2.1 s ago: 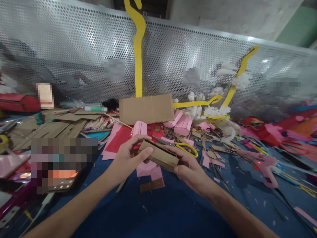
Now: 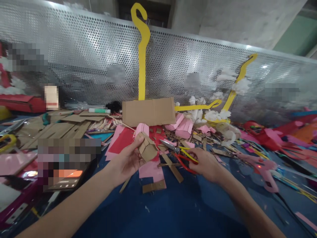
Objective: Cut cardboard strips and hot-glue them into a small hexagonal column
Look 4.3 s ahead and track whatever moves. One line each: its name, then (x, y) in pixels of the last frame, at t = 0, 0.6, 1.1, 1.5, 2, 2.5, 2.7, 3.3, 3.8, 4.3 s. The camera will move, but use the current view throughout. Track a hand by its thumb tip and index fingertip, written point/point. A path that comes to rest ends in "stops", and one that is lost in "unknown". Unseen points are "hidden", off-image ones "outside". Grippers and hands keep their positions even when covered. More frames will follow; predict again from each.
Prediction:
hexagonal cardboard column: (146, 147) (141, 143) (138, 138) (141, 143) stops
scissors with red and yellow handles: (179, 152) (186, 145) (172, 154) (167, 157) (166, 156) (166, 155) (166, 154) (173, 152) (167, 157) (174, 146)
left hand: (143, 139)/(147, 139) (139, 136)/(141, 138) (132, 136)/(138, 134) (136, 140)/(142, 137) (135, 140)/(142, 137) (135, 139)/(140, 137) (135, 139)/(140, 136) (135, 133)/(143, 135) (134, 135)/(144, 135) (137, 136)/(144, 135)
right hand: (191, 162)/(185, 155) (179, 157)/(184, 154) (170, 165)/(172, 157) (169, 171)/(171, 163) (168, 170)/(169, 162) (169, 170)/(169, 162) (170, 168)/(170, 163) (167, 169)/(173, 151) (170, 169)/(174, 158) (174, 158)/(178, 149)

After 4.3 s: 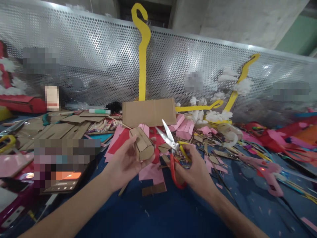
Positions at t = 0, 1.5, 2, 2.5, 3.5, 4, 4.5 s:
hexagonal cardboard column: (142, 143) (145, 143) (146, 143) (146, 144) (151, 148) stops
pink hot glue gun: (265, 168) (265, 168) (278, 163) hidden (199, 159) stops
left hand: (137, 138)/(145, 136) (147, 144)/(149, 141) (146, 143)/(149, 137) (146, 145)/(149, 139) (149, 146)/(153, 144) (151, 146)/(152, 143) (152, 146)/(153, 145)
right hand: (175, 160)/(179, 151) (240, 159)/(245, 165) (251, 165)/(254, 173) (270, 159)/(259, 170) (195, 174)/(192, 182) stops

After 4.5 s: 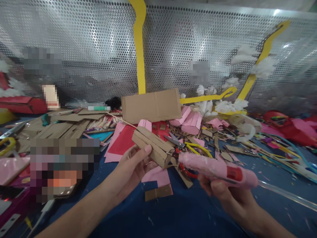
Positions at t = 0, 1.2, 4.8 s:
left hand: (153, 147)/(154, 144) (152, 146)/(153, 138) (157, 152)/(150, 135)
right hand: (208, 181)/(202, 187) (206, 176)/(205, 185) (208, 175)/(211, 193)

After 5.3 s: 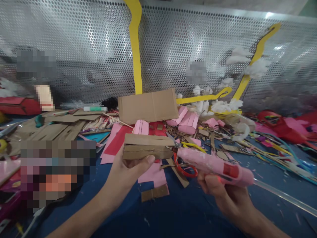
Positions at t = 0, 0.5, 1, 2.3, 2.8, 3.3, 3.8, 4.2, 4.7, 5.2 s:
hexagonal cardboard column: (148, 147) (145, 144) (146, 144) (155, 154) (155, 155) (155, 155) (154, 154) (154, 154) stops
pink hot glue gun: (215, 163) (215, 161) (215, 159) (203, 160) (199, 161) (198, 162) (197, 162) (196, 162) (194, 160) (192, 158)
left hand: (154, 154)/(145, 134) (150, 149)/(145, 134) (151, 150)/(147, 135) (157, 160)/(160, 153) (156, 163)/(163, 156) (155, 164)/(163, 156) (155, 163)/(162, 153) (156, 163)/(161, 154) (156, 161)/(160, 153) (155, 159)/(159, 152)

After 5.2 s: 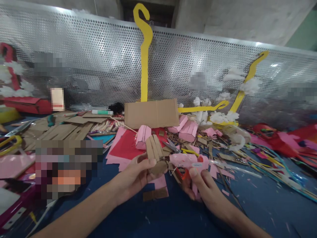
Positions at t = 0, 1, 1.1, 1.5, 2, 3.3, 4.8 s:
left hand: (159, 161)/(161, 156) (159, 162)/(160, 154) (159, 162)/(160, 154) (159, 164)/(160, 153) (159, 163)/(160, 151) stops

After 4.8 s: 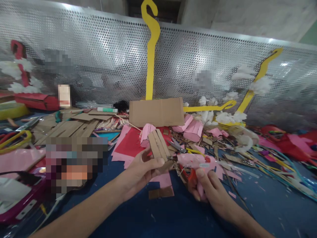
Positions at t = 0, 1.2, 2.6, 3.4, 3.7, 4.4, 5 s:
hexagonal cardboard column: (160, 149) (160, 150) (165, 161) (162, 154) (159, 152) (159, 154) (158, 146)
pink hot glue gun: (197, 162) (197, 159) (210, 166) (213, 175) (214, 175) (214, 175) (212, 166)
left hand: (167, 161)/(164, 148) (162, 151)/(163, 148) (165, 156)/(162, 141) (167, 161)/(158, 148) (165, 158)/(155, 146) (162, 162)/(156, 145) (154, 150)/(147, 137)
right hand: (194, 168)/(197, 196) (201, 162)/(197, 188) (213, 174)/(196, 180) (207, 184)/(207, 198) (205, 183)/(205, 196) (206, 184)/(208, 199) (210, 172)/(204, 186)

